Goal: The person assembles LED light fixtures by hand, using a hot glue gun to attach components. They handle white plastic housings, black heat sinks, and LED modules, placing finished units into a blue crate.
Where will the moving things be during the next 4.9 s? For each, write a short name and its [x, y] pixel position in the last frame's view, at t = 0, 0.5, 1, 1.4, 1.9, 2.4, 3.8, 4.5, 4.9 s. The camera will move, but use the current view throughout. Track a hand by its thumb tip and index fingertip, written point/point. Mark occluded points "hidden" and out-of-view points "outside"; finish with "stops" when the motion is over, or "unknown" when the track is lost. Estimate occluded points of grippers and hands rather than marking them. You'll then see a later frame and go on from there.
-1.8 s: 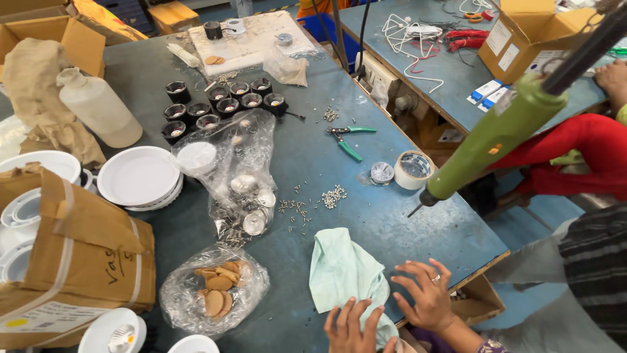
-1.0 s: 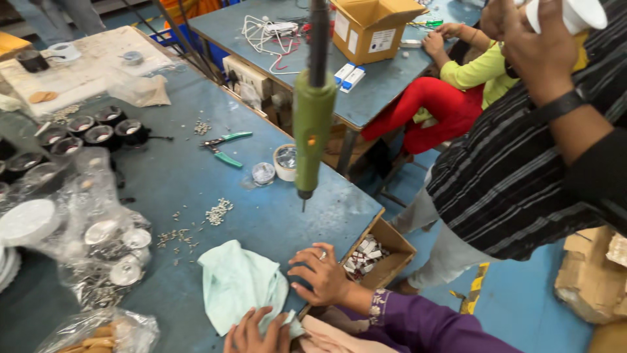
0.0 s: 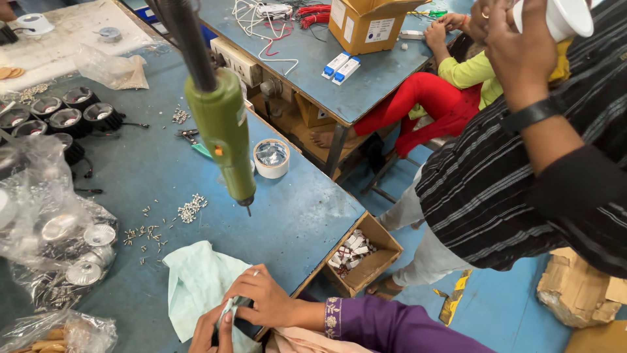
mint green cloth: [204, 287] [210, 283] [215, 273] [223, 269] [219, 270] [206, 282] [206, 285] [205, 286] [206, 290]
left hand: [227, 314]/[226, 304] [249, 306]/[237, 293] [245, 300]/[239, 286] [260, 294]/[251, 289] [255, 295]/[242, 281] [244, 306]/[229, 292] [247, 310]/[228, 293] [245, 312]/[227, 296] [229, 312]/[224, 303]
right hand: [238, 309]/[229, 302] [248, 296]/[239, 287] [258, 263]/[259, 265] [271, 253]/[268, 255] [263, 268]/[261, 260] [238, 290]/[231, 284] [232, 293]/[226, 290] [230, 294]/[234, 281] [237, 288]/[239, 284]

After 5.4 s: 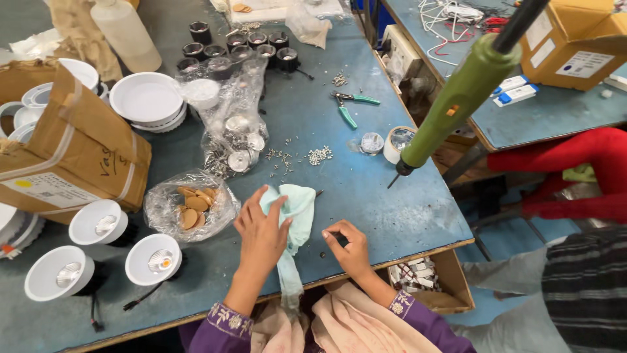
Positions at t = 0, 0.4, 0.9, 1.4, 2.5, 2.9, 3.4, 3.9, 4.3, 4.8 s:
mint green cloth: [292, 221] [284, 220] [279, 217] [277, 240] [287, 240] [289, 233] stops
white plastic light housing: [154, 259] [154, 259] [154, 259] [154, 259] [154, 259] [154, 259] [154, 259] [154, 259] [167, 247] [272, 246]
black heat sink with LED module: [173, 269] [173, 269] [173, 269] [173, 269] [173, 269] [173, 269] hidden hidden hidden [296, 244]
left hand: [289, 218]/[284, 196] [290, 234]/[289, 218] [269, 203]/[274, 212] [275, 222]/[281, 226] [269, 240]/[273, 241] [290, 248]/[289, 246] [297, 245]/[295, 246] [254, 242]/[248, 238] [193, 258]/[166, 224] [262, 228]/[286, 222]
right hand: [325, 233]/[328, 234] [316, 238]/[319, 236] [309, 240]/[312, 239] [295, 270]/[299, 249] [304, 266]/[305, 251] [309, 261]/[310, 247] [314, 257]/[314, 243] [314, 256]/[314, 243] [312, 258]/[312, 244] [294, 274]/[306, 219]

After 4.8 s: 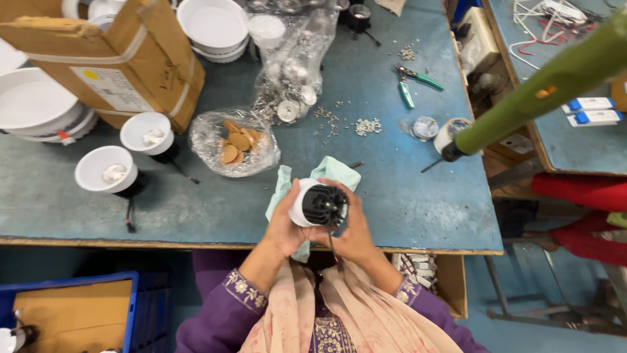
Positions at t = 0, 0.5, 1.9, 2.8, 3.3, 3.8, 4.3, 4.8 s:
green electric screwdriver: [544, 90] [544, 90] [544, 90] [544, 90] [544, 90] [544, 90] [544, 90] [475, 105]
white plastic light housing: [301, 202] [316, 206] [327, 206] stops
black heat sink with LED module: [324, 206] [325, 195] [322, 198] [310, 186] [318, 187] [318, 187] [319, 192] [317, 197]
left hand: [292, 182]/[316, 184] [307, 217]/[303, 183] [335, 216]/[323, 177] [324, 203]/[313, 168] [332, 202]/[318, 167] [332, 203]/[318, 170] [332, 207]/[319, 174] [333, 215]/[319, 177]
right hand: [314, 234]/[339, 185] [313, 218]/[333, 180] [331, 225]/[341, 212] [329, 214]/[336, 213] [336, 215]/[343, 212] [334, 219]/[338, 215] [477, 157]/[554, 137] [463, 122]/[493, 76]

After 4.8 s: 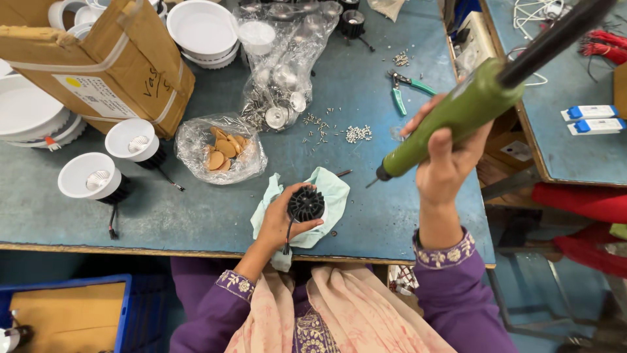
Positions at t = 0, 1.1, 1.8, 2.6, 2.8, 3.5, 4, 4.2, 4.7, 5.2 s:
green electric screwdriver: [453, 118] [363, 154] [297, 153] [322, 158] [336, 145] [462, 125] [426, 135] [420, 135] [406, 132] [396, 125]
black heat sink with LED module: [306, 205] [316, 198] [321, 198] [320, 198] [321, 198] [318, 195] [297, 198] [297, 198] [295, 200] [291, 202]
left hand: [322, 223]/[309, 184] [332, 220]/[317, 176] [338, 218]/[322, 173] [337, 216]/[321, 175] [337, 219]/[322, 177] [334, 212]/[318, 174] [305, 223]/[307, 184] [305, 223]/[306, 184] [302, 225]/[304, 185] [298, 227]/[299, 187]
right hand: [445, 133]/[478, 85] [414, 184]/[378, 118] [324, 177]/[328, 109] [324, 172]/[342, 122] [320, 151]/[344, 122] [442, 121]/[467, 88] [386, 143]/[403, 114] [381, 143]/[397, 115] [360, 145]/[379, 112] [338, 140]/[362, 110]

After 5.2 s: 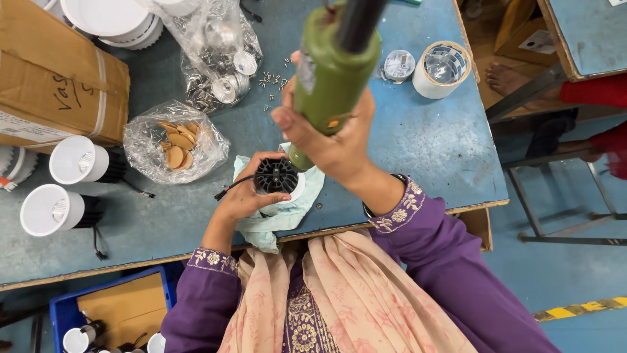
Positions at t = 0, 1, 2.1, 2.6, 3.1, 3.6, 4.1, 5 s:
green electric screwdriver: [328, 83] [284, 99] [500, 74] stops
white plastic light housing: [292, 187] hidden [286, 187] [285, 181] [279, 189] stops
black heat sink with LED module: [275, 176] [268, 190] [281, 169] [244, 142] [258, 138] [262, 147] [257, 148] [248, 150]
left hand: [289, 200]/[280, 158] [288, 205]/[281, 166] [295, 186]/[281, 147] [213, 135]/[250, 130] [231, 134]/[263, 131] [245, 148]/[256, 134] [243, 150]/[253, 137] [233, 154]/[242, 145]
right hand: [276, 113]/[298, 65] [245, 141]/[271, 74] [297, 198]/[311, 152] [304, 193]/[312, 159] [298, 178]/[301, 155] [261, 151]/[282, 143] [256, 158]/[269, 143] [246, 174]/[250, 166]

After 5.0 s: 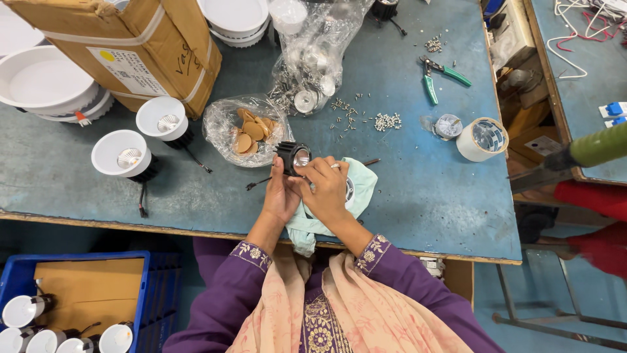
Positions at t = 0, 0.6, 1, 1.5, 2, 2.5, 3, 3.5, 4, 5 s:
black heat sink with LED module: [295, 159] [301, 156] [315, 151] [306, 155] [309, 168] [309, 166] [307, 164] [306, 160] [305, 157] [301, 160]
left hand: [276, 159]/[285, 154] [285, 147]/[303, 145] [301, 138]/[312, 136] [288, 146]/[307, 141] [291, 155]/[308, 154] [292, 152]/[311, 157] [291, 150]/[312, 158] [289, 150]/[309, 154] [287, 152]/[305, 153] [283, 153]/[303, 151]
right hand: [290, 179]/[297, 172] [309, 177]/[298, 151] [325, 168]/[316, 143] [311, 174]/[305, 141] [316, 163]/[299, 152] [321, 177]/[304, 157] [322, 173]/[309, 154] [317, 172]/[311, 157] [305, 178]/[308, 165] [302, 180]/[304, 147]

